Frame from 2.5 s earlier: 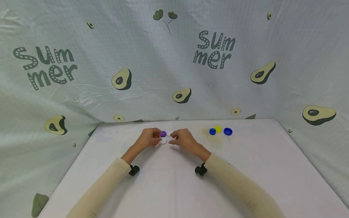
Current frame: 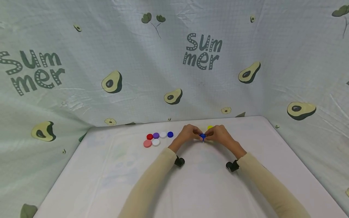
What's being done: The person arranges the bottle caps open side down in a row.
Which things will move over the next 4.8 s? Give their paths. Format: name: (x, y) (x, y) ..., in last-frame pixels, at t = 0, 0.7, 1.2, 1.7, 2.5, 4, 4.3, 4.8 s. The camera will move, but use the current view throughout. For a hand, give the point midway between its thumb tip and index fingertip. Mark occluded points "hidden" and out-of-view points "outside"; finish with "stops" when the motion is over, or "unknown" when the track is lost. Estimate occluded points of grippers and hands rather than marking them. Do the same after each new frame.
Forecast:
small blue bottle cap: (203, 136) (199, 131) (197, 129) (192, 129) (176, 134) (162, 138) stops
left hand: (200, 136) (196, 131) (194, 129) (189, 130) (173, 136) (159, 139) stops
right hand: (202, 137) (196, 132) (195, 131) (192, 130) (175, 136) (161, 139) stops

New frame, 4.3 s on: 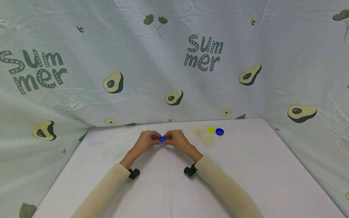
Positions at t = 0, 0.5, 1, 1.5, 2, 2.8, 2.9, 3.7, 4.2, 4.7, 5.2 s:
left hand: (159, 140) (158, 140) (159, 141) (160, 142) (160, 142) (180, 133) (192, 130) (215, 130) stops
right hand: (161, 140) (160, 140) (162, 140) (162, 142) (162, 142) (200, 132) (211, 129) (220, 131) stops

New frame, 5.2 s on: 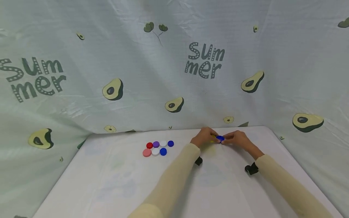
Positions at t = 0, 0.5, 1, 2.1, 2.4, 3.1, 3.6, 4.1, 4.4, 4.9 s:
large blue bottle cap: (220, 138) (224, 135) (224, 134) (208, 143) (204, 141) (200, 140) (192, 135) (185, 137) (179, 139) (173, 143)
left hand: (217, 139) (220, 138) (221, 135) (204, 143) (200, 142) (194, 139) (188, 135) (180, 138) (175, 141) (168, 144)
right hand: (220, 139) (223, 136) (225, 135) (208, 144) (205, 142) (201, 141) (193, 137) (184, 139) (179, 141) (175, 144)

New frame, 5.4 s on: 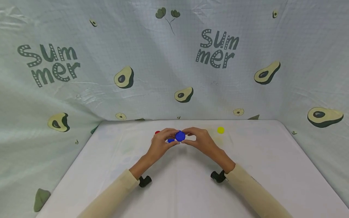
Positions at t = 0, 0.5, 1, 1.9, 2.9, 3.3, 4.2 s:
left hand: (177, 137) (175, 135) (177, 136) (176, 138) (175, 140) (177, 138) (209, 127)
right hand: (180, 137) (177, 135) (179, 137) (179, 138) (178, 140) (183, 139) (223, 128)

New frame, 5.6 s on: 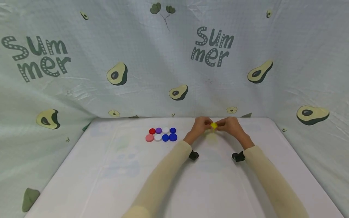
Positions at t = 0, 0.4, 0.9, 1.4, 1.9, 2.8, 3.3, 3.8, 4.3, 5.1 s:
yellow bottle cap: (214, 125) (213, 126) (212, 127) (209, 128) (207, 130) (201, 130) (201, 128) (202, 126) (200, 127) (193, 129)
left hand: (211, 126) (210, 125) (210, 127) (207, 128) (204, 130) (198, 131) (198, 129) (198, 127) (197, 126) (190, 130)
right hand: (213, 127) (212, 126) (212, 128) (209, 130) (206, 131) (201, 130) (201, 128) (201, 127) (200, 128) (193, 130)

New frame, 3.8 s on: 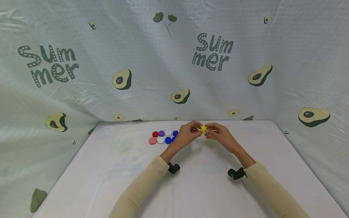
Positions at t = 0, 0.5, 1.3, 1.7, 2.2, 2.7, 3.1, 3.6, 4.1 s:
yellow bottle cap: (203, 128) (202, 129) (194, 131) (186, 131) (174, 135) (165, 136) (160, 139) (154, 140) (150, 143)
left hand: (200, 129) (199, 129) (192, 132) (182, 132) (171, 135) (162, 137) (156, 140) (150, 141) (146, 144)
right hand: (203, 129) (201, 130) (194, 132) (186, 132) (174, 135) (164, 138) (158, 140) (153, 141) (149, 144)

